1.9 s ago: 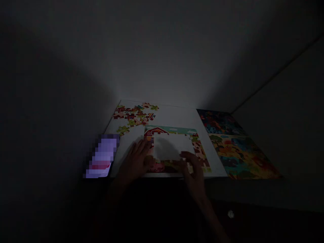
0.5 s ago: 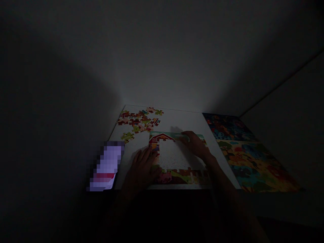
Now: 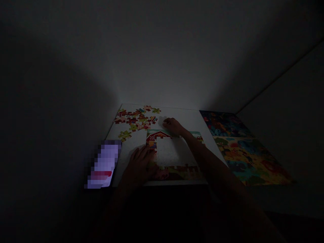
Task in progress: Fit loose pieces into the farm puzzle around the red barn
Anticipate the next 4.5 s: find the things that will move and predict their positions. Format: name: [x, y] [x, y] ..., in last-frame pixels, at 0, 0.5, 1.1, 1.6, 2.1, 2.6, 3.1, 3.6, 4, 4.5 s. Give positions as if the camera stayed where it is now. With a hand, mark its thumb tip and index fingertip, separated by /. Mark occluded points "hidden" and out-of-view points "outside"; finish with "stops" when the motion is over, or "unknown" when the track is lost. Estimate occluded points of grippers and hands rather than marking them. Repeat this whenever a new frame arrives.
red barn puzzle piece with white stripe: [153, 120] [153, 120] [154, 119] [157, 118] [159, 114] [164, 113] [163, 115] [163, 116] [163, 116] [166, 118]
left hand: [154, 165]/[155, 152] [154, 165]/[155, 152] [153, 165]/[155, 151] [149, 160]/[153, 151] stops

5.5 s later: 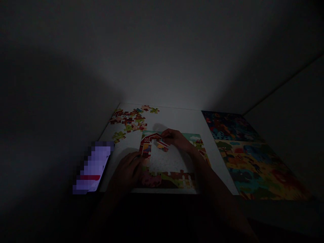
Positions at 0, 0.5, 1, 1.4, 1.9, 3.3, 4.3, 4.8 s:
red barn puzzle piece with white stripe: [161, 145] [162, 150] [162, 150] [162, 150] [159, 146] [154, 143] [153, 143] [158, 143]
left hand: [140, 164]/[145, 158] [141, 164]/[146, 158] [141, 164]/[146, 159] [141, 164]/[146, 157] [142, 163]/[147, 156] [144, 158]/[148, 151] [148, 151]/[151, 146] [155, 146]/[158, 139]
right hand: [162, 141]/[162, 137] [160, 146]/[158, 146] [167, 155]/[165, 148] [166, 155]/[166, 148] [164, 151]/[163, 145] [159, 147]/[154, 140] [160, 147]/[154, 143] [165, 140]/[161, 139]

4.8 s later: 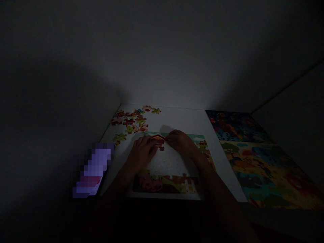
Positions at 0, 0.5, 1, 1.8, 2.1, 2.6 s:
left hand: [156, 147]/[160, 140] [156, 146]/[161, 141] [157, 141]/[159, 139] [147, 136]/[155, 131] [147, 136]/[154, 133] [159, 134]/[160, 134]
right hand: [167, 141]/[163, 140] [164, 143]/[159, 140] [172, 135]/[169, 134] [168, 126]/[166, 127] [170, 120]/[169, 120] [171, 118]/[170, 120]

